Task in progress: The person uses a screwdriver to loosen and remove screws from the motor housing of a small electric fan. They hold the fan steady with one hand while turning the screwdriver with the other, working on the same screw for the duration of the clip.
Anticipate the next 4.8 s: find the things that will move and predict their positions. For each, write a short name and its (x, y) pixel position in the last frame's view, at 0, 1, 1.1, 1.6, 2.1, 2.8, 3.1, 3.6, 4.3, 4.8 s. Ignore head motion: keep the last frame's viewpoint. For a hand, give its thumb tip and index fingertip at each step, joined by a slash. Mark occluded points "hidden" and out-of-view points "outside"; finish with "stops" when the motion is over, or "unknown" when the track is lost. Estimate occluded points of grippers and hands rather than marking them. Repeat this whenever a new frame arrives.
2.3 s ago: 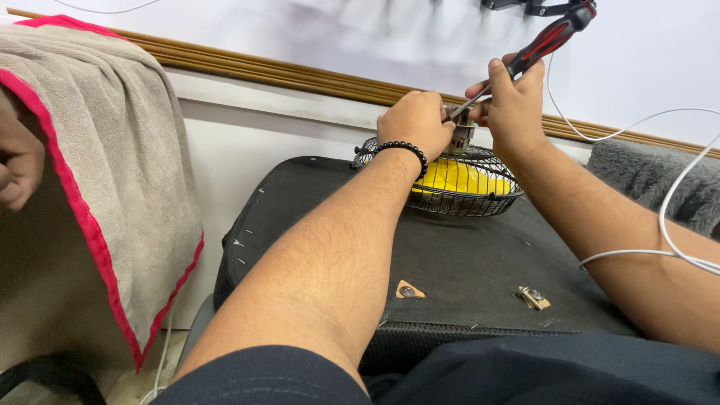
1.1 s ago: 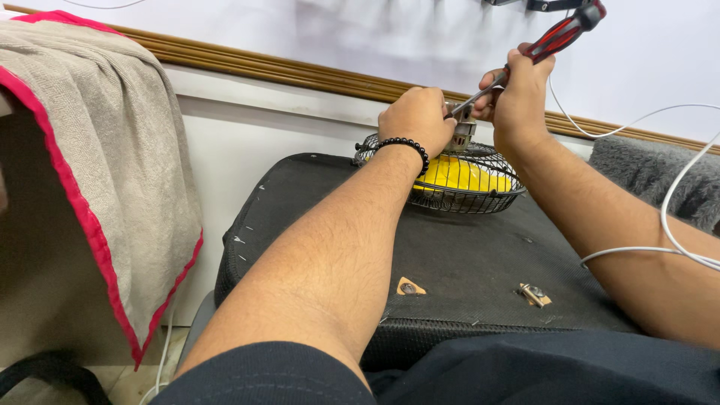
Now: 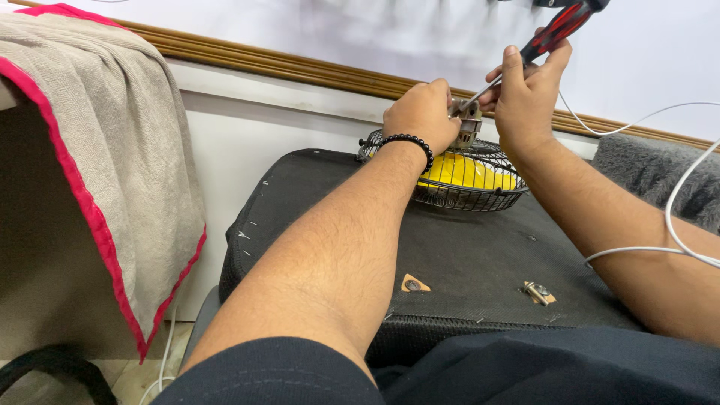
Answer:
red and black screwdriver: (531, 52) (529, 52) (526, 51) (532, 62) (548, 56) (540, 51) (532, 48) (533, 54) stops
left hand: (456, 123)/(448, 102) (454, 120)/(447, 110) (453, 119)/(447, 110) (469, 123)/(463, 108) (467, 115)/(452, 100) (458, 126)/(460, 113) stops
right hand: (512, 53)/(542, 37) (515, 59)/(512, 53) (508, 53)/(515, 55) (512, 59)/(515, 63) (532, 49)/(536, 51) (531, 55)/(529, 43) (522, 50)/(525, 47) (533, 66)/(529, 47) (508, 59)/(532, 49) (520, 69)/(528, 59)

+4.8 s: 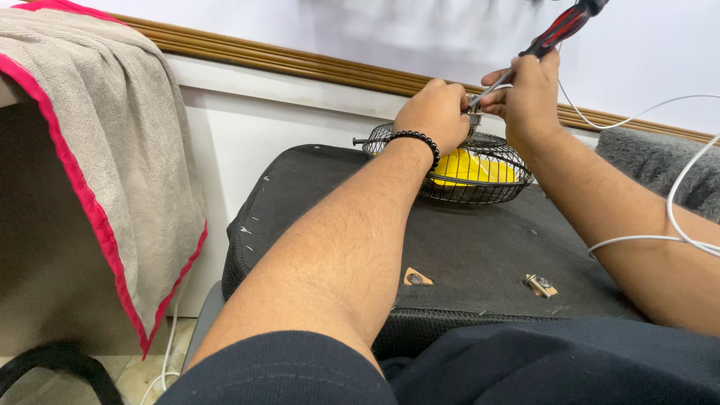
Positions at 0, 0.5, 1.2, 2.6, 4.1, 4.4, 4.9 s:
red and black screwdriver: (534, 51) (521, 46) (527, 50) (536, 56) (544, 69) stops
right hand: (520, 64)/(528, 54) (506, 61)/(536, 35) (527, 55)/(526, 45) (523, 53)/(524, 65) (540, 75)/(521, 63) (523, 68)/(524, 73) (523, 67)/(520, 72)

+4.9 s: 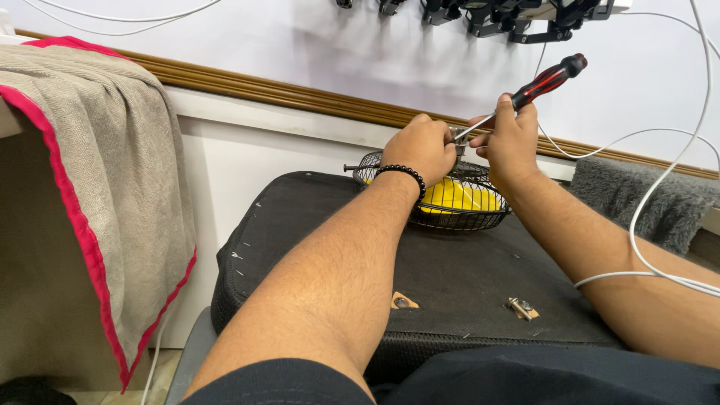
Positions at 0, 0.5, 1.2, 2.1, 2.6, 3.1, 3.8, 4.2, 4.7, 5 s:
right hand: (505, 97)/(502, 102) (514, 101)/(501, 94) (522, 107)/(503, 103) (503, 102)/(503, 109) (508, 103)/(508, 111) (501, 106)/(507, 104) (515, 106)/(510, 106) (512, 99)/(511, 110) (511, 95)/(511, 101) (512, 95)/(517, 103)

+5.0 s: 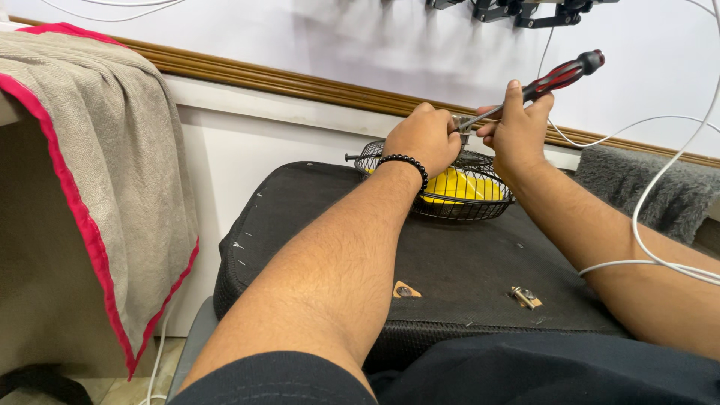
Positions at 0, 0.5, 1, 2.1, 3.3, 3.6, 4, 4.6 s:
red and black screwdriver: (530, 92) (526, 89) (528, 98) (499, 80) (491, 65) (493, 55) (493, 54) (506, 68)
left hand: (456, 137)/(449, 136) (455, 139)/(449, 134) (453, 139)/(453, 132) (449, 145)/(449, 133) (443, 149)/(433, 104) (440, 149)/(433, 103) (439, 148)/(439, 106) (448, 141)/(448, 119)
right hand: (515, 84)/(521, 92) (516, 87)/(517, 90) (520, 89)/(519, 97) (524, 62)/(511, 66) (503, 53)/(514, 26) (484, 58)/(521, 30) (486, 55)/(517, 26) (504, 60)/(507, 56)

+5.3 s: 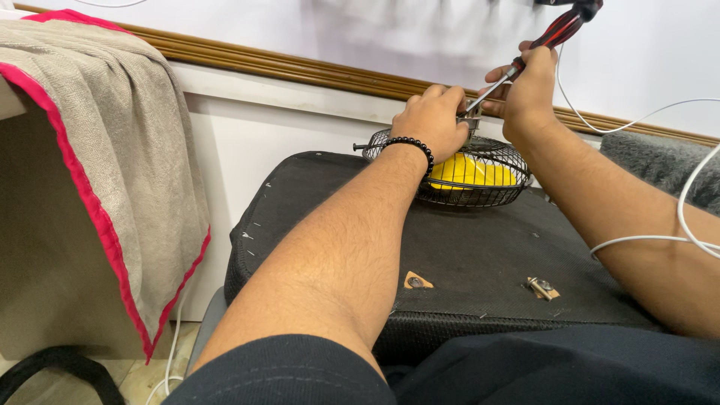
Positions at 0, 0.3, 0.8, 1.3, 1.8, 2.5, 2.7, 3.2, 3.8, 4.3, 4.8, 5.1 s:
red and black screwdriver: (528, 56) (523, 54) (531, 52) (529, 52) (532, 58) (529, 55) (532, 55) (527, 57) (527, 53) (537, 66) stops
left hand: (462, 128)/(460, 108) (463, 129)/(459, 109) (461, 123)/(448, 85) (407, 55)/(333, 25) (460, 132)/(461, 107) (460, 132)/(458, 104) (459, 131)/(458, 110) (460, 131)/(458, 112) (460, 133)/(457, 113) (461, 136)/(457, 114) stops
right hand: (528, 55)/(523, 50) (507, 49)/(519, 46) (517, 60)/(524, 47) (512, 55)/(522, 50) (516, 54)/(521, 56) (509, 52)/(518, 55) (518, 53)/(519, 59) (511, 49)/(517, 56) (510, 49)/(516, 56) (509, 67)/(515, 71) (513, 71)/(517, 76) (544, 64)/(515, 74)

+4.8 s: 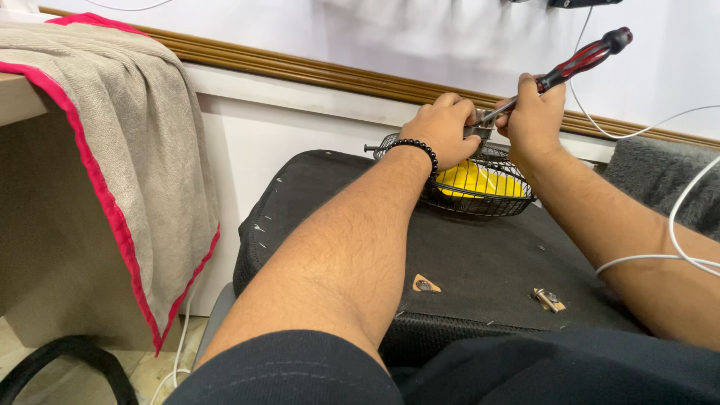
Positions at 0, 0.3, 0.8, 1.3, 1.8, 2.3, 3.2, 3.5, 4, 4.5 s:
red and black screwdriver: (548, 81) (548, 76) (543, 70) (547, 70) (540, 68) (534, 70) (537, 75) (530, 71) (525, 63) (520, 64)
small caged fan with yellow blades: (461, 172) (463, 172) (463, 172) (456, 170) (458, 168) (453, 166) (445, 164) (442, 162) stops
left hand: (473, 145)/(469, 123) (474, 144)/(468, 124) (475, 144)/(469, 124) (399, 63)/(362, 28) (436, 118)/(419, 93) (424, 136)/(405, 119) (435, 145)/(404, 124) (438, 145)/(402, 125) (441, 141)/(415, 112) (442, 144)/(418, 114)
right hand: (525, 76)/(527, 82) (555, 71)/(526, 80) (531, 64)/(526, 73) (534, 68)/(524, 75) (526, 65)/(522, 72) (523, 64)/(513, 72) (546, 66)/(524, 70) (537, 64)/(516, 66) (526, 61)/(511, 62) (506, 56)/(511, 65)

